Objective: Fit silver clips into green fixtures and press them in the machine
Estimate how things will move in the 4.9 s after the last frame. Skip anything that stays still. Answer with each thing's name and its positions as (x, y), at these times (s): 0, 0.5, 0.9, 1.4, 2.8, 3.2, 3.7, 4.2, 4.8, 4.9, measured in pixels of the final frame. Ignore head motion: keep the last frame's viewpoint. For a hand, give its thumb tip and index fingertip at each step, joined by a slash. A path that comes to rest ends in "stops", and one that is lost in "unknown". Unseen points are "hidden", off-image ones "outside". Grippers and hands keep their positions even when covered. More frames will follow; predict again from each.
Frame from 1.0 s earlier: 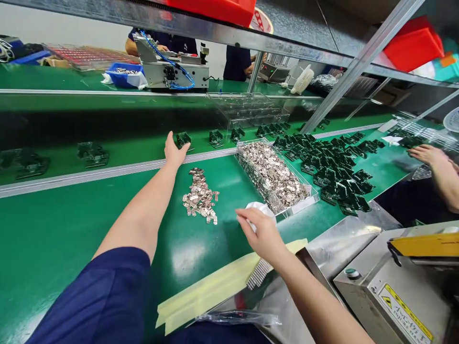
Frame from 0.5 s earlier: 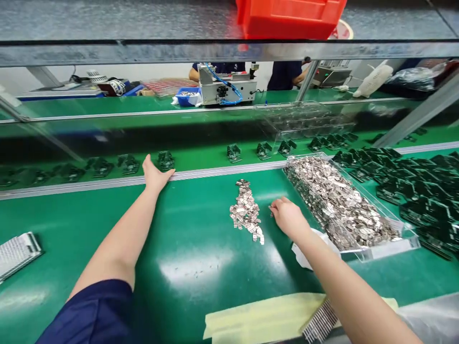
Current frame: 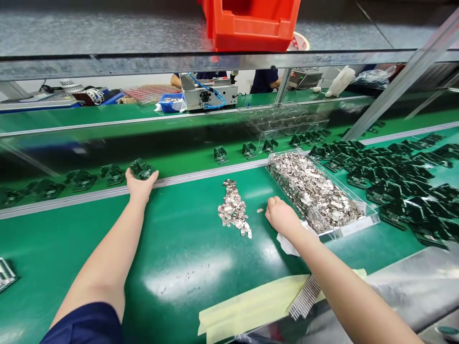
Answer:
green plastic fixture: (141, 169) (259, 238) (278, 262) (279, 269) (281, 281) (303, 260) (308, 266) (310, 271) (314, 276) (311, 269)
small silver clip: hidden (304, 260) (300, 280) hidden hidden hidden hidden hidden hidden hidden
left hand: (162, 173)/(137, 166) (279, 266)/(267, 230) (312, 298)/(294, 253) (298, 285)/(294, 257) (311, 296)/(301, 271) (353, 295)/(324, 263) (362, 307)/(335, 270) (353, 298)/(336, 270) (357, 303)/(340, 275) (353, 298)/(334, 270)
right hand: (269, 207)/(268, 207) (310, 262)/(306, 258) (308, 282)/(317, 276) (301, 281)/(313, 276) (310, 297)/(326, 306) (323, 325)/(315, 328) (298, 317)/(290, 330) (319, 327)/(319, 337) (329, 309)/(323, 313) (324, 303)/(320, 308)

